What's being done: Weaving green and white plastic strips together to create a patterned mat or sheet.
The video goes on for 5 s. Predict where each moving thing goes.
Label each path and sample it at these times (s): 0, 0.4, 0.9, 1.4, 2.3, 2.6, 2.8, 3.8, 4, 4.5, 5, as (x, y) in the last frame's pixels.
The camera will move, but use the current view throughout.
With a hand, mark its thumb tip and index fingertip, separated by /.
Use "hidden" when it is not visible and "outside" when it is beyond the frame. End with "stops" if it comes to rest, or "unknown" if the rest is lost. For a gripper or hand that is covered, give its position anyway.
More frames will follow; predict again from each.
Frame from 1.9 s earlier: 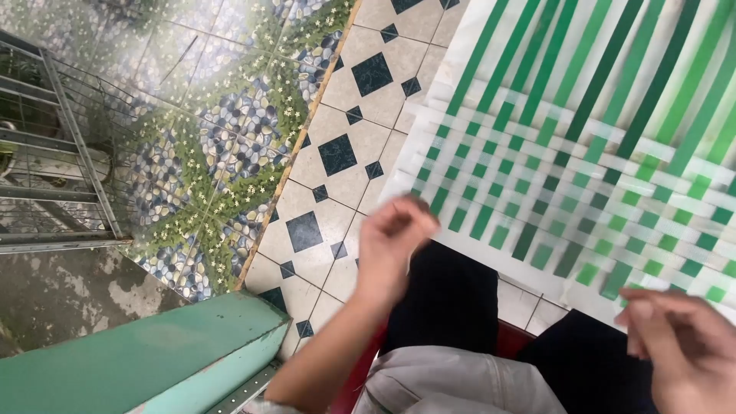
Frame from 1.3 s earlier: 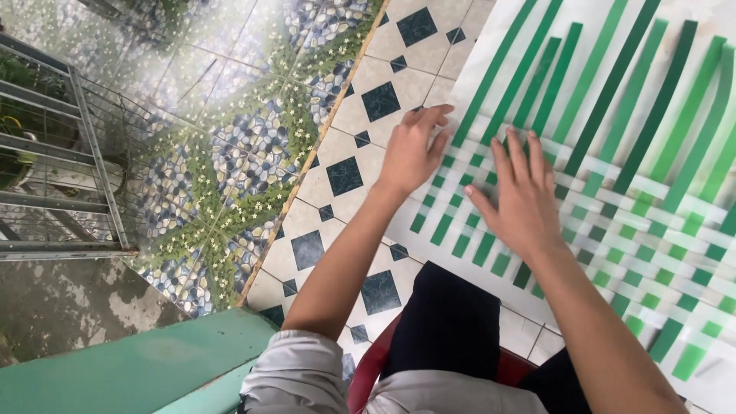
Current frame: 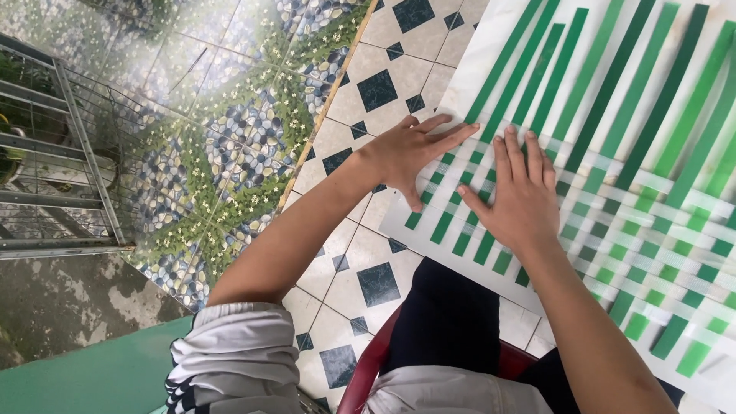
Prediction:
dark green plastic strip: (476, 109) (474, 111) (469, 111) (472, 111) (479, 113) (475, 112) (476, 113) (477, 109) (497, 114) (476, 104) (478, 102)
left hand: (417, 216)/(477, 129) (428, 227)/(474, 130) (430, 228)/(467, 126) (426, 228)/(470, 129) (419, 225)/(480, 130) (428, 235)/(472, 109) (435, 207)/(460, 91) (460, 157)/(474, 116) (465, 163)/(482, 119) (437, 150)/(471, 109) (431, 175)/(472, 109)

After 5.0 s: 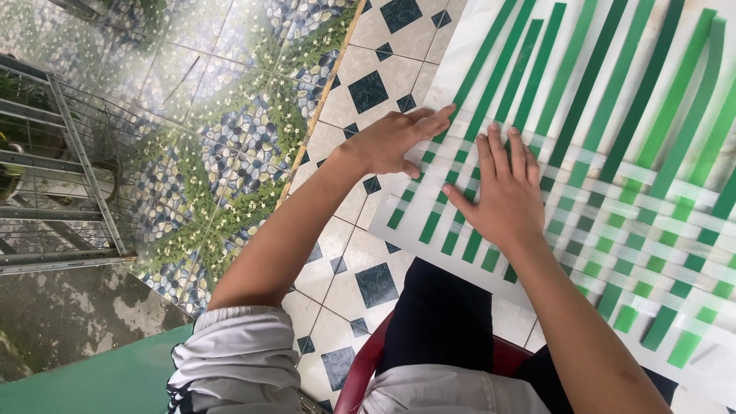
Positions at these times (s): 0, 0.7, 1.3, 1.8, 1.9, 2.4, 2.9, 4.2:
left hand: (416, 175)/(454, 108) (431, 186)/(451, 101) (425, 186)/(456, 105) (454, 123)/(466, 103) (457, 123)/(469, 101) (461, 125)/(463, 114) (461, 127)/(462, 117) (454, 130)/(470, 105)
right hand: (443, 190)/(481, 139) (443, 190)/(482, 138) (466, 143)/(475, 111) (459, 148)/(479, 112) (459, 148)/(479, 113) (458, 149)/(481, 114) (457, 149)/(480, 115) (462, 141)/(484, 101)

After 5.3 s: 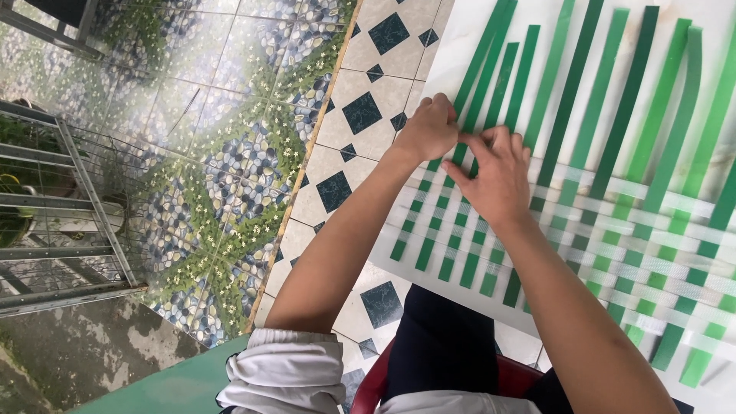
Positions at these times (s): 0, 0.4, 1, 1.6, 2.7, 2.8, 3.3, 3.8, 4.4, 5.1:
dark green plastic strip: (452, 117) (454, 131) (447, 142) (443, 140) (451, 140) stops
left hand: (449, 127)/(450, 118) (427, 131)/(439, 118) (392, 247)/(424, 167) (398, 251)/(439, 161) (408, 260)/(439, 163) (410, 260)/(440, 164) (409, 258)/(445, 167) (432, 227)/(489, 200) (434, 236)/(489, 203) (429, 236)/(492, 204)
right hand: (446, 166)/(460, 140) (443, 164)/(452, 146) (435, 204)/(453, 144) (433, 203)/(451, 140) (484, 275)/(514, 201) (482, 271)/(516, 200) (477, 261)/(532, 187) (524, 217)/(580, 173) (510, 220)/(583, 168) (512, 225)/(583, 172)

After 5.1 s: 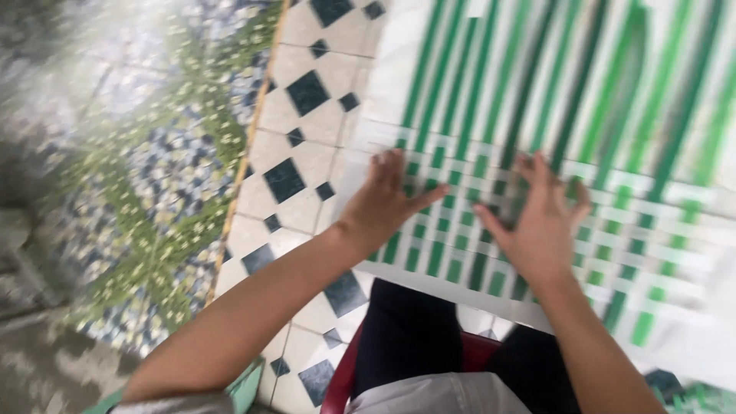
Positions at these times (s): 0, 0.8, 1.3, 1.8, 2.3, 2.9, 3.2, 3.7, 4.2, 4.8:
left hand: (388, 224)/(449, 187) (374, 214)/(438, 187) (370, 216)/(441, 186) (373, 214)/(440, 185) (387, 213)/(443, 185) (386, 215)/(443, 185) (388, 213)/(442, 185) (376, 247)/(431, 172) (528, 246)/(529, 159) (541, 240)/(539, 165)
right hand: (471, 208)/(535, 151) (473, 199)/(540, 146) (472, 203)/(520, 151) (472, 202)/(526, 148) (472, 200)/(521, 147) (473, 204)/(518, 155) (473, 204)/(515, 158) (509, 198)/(553, 162) (582, 283)/(668, 184) (663, 257)/outside

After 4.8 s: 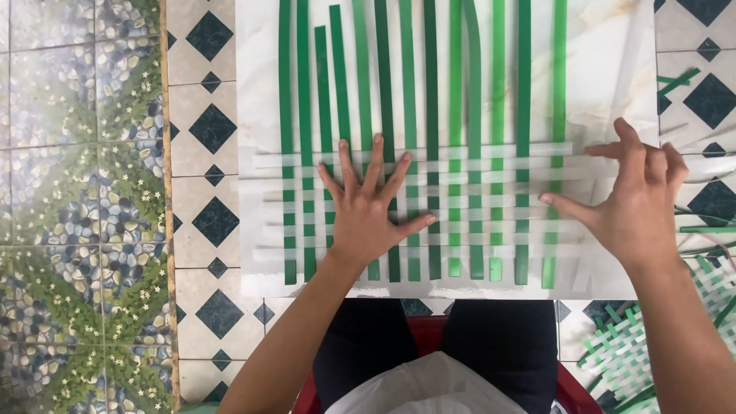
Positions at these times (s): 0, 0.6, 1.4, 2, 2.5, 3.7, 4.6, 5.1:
light green plastic strip: (558, 124) (551, 132) (552, 140) (545, 140) (546, 139) (532, 128) stops
left hand: (438, 220)/(412, 153) (440, 219)/(412, 153) (441, 218)/(414, 154) (441, 220)/(413, 155) (440, 219)/(413, 155) (345, 266)/(366, 290) (382, 310)/(389, 338) (379, 284)/(394, 325)
right hand: (540, 205)/(619, 125) (570, 162)/(598, 134) (590, 218)/(615, 188) (543, 235)/(579, 187) (541, 228)/(568, 194) (499, 193)/(550, 150) stops

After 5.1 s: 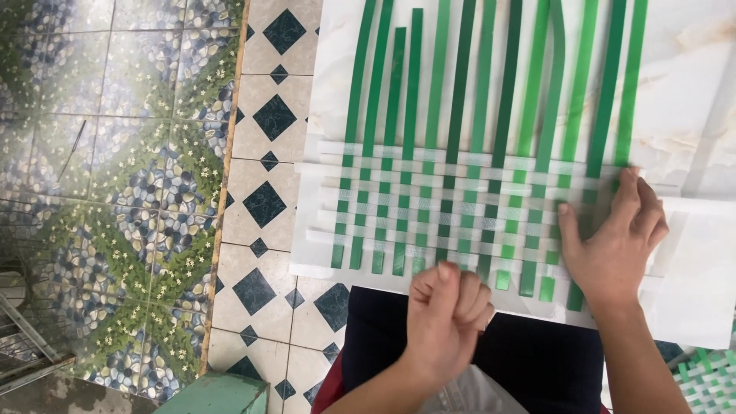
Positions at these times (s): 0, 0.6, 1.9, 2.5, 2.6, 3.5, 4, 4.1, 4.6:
left hand: (442, 272)/(449, 317) (448, 190)/(429, 144) (461, 212)/(428, 152) (454, 205)/(430, 161) (455, 205)/(430, 162) (456, 206)/(431, 164) (458, 208)/(432, 163) (458, 208)/(432, 163) (457, 334)/(463, 317)
right hand: (565, 206)/(630, 173) (564, 207)/(626, 172) (561, 208)/(625, 170) (562, 207)/(626, 170) (561, 207)/(625, 170) (512, 220)/(549, 170) stops

